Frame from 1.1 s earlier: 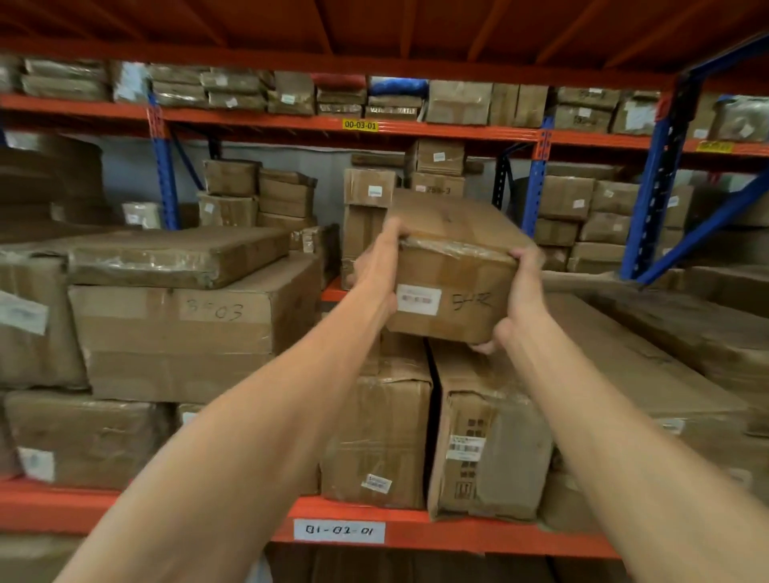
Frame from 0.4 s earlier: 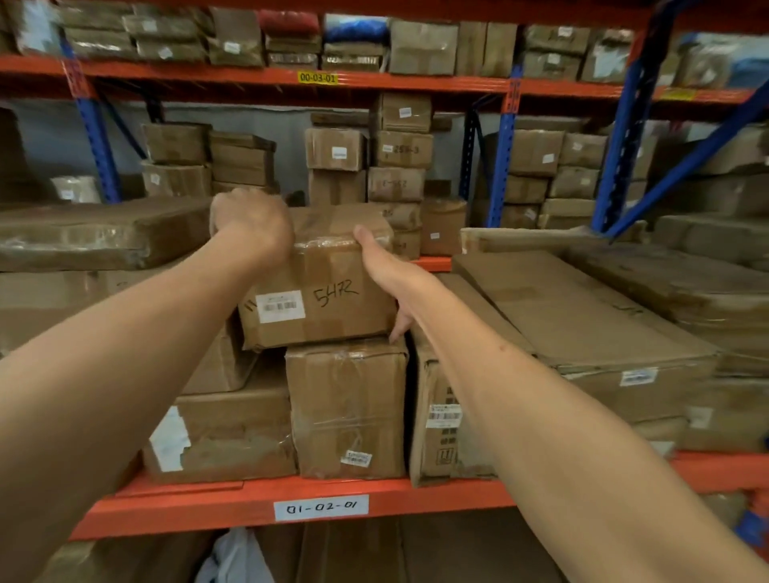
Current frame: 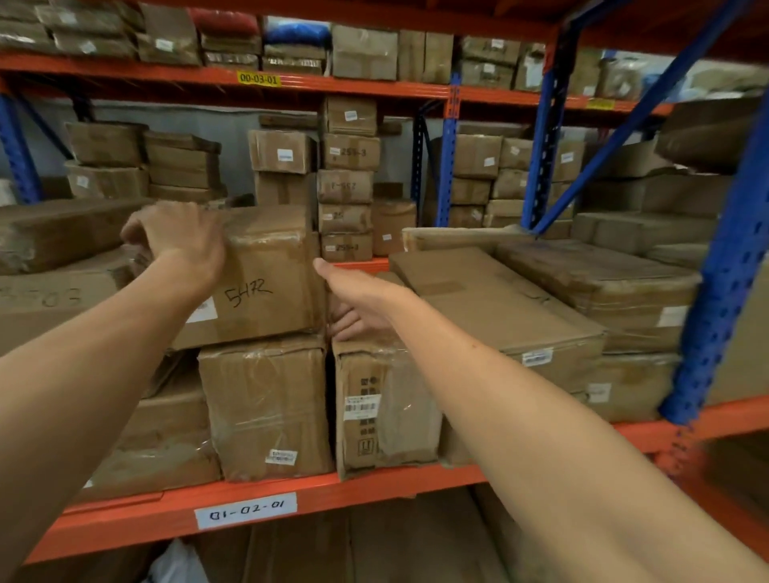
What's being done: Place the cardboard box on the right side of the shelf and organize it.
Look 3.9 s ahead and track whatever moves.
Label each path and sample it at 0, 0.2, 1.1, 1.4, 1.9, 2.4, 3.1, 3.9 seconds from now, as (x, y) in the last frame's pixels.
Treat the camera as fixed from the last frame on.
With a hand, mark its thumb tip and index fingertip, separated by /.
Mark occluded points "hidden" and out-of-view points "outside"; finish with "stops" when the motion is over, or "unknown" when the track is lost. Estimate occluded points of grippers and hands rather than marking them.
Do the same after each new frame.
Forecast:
taped cardboard box marked 5472: (240, 276) (235, 274) (271, 275) stops
long flat cardboard box with barcode label: (502, 315) (502, 315) (508, 327) (511, 327) (538, 308) (526, 278) (509, 311) (531, 349)
left hand: (196, 251)/(169, 244) (283, 234)/(269, 215) (465, 399)/(461, 324) (491, 391)/(473, 340) (585, 384)/(555, 287) (591, 298)/(484, 256) (561, 198)/(472, 219) (546, 377)/(471, 338)
right hand: (315, 261)/(335, 282) (386, 255)/(395, 269) (581, 321)/(575, 352) (589, 332)/(574, 356) (612, 252)/(615, 285) (576, 341)/(529, 388) (562, 324)/(524, 350) (592, 365)/(573, 347)

